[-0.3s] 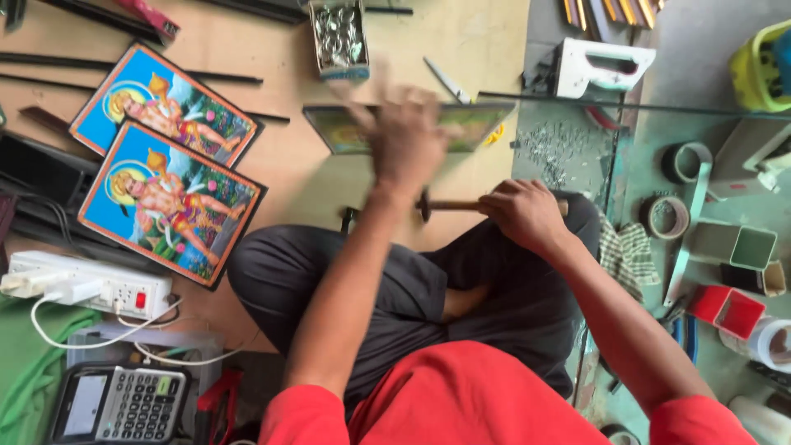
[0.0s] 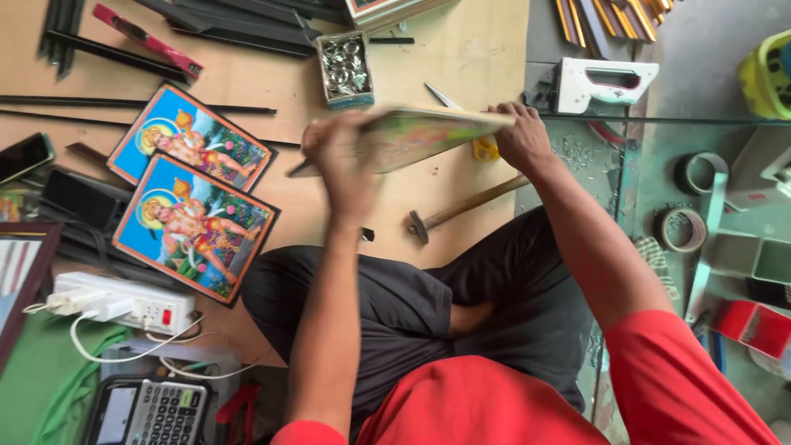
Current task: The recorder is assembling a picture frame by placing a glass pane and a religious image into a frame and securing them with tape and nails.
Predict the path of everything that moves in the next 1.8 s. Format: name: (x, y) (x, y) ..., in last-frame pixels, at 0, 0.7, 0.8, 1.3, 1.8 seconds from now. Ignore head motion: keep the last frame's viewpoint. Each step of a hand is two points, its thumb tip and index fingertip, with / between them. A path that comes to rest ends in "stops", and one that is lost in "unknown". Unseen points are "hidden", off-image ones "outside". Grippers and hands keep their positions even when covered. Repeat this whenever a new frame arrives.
green religious picture with glass pane and backing: (408, 136) (391, 154) (391, 158) (388, 162) (360, 171)
long thin dark frame edging strip: (655, 120) (631, 123) (629, 127) (601, 128) (469, 147)
left hand: (390, 135)/(375, 123) (317, 137)/(326, 142) (320, 138)/(328, 145) (323, 143)/(328, 148) (290, 173)/(294, 102)
right hand: (499, 125)/(493, 109) (491, 124)/(486, 105) (489, 127)/(483, 106) (487, 146)/(477, 123) (358, 150)/(352, 134)

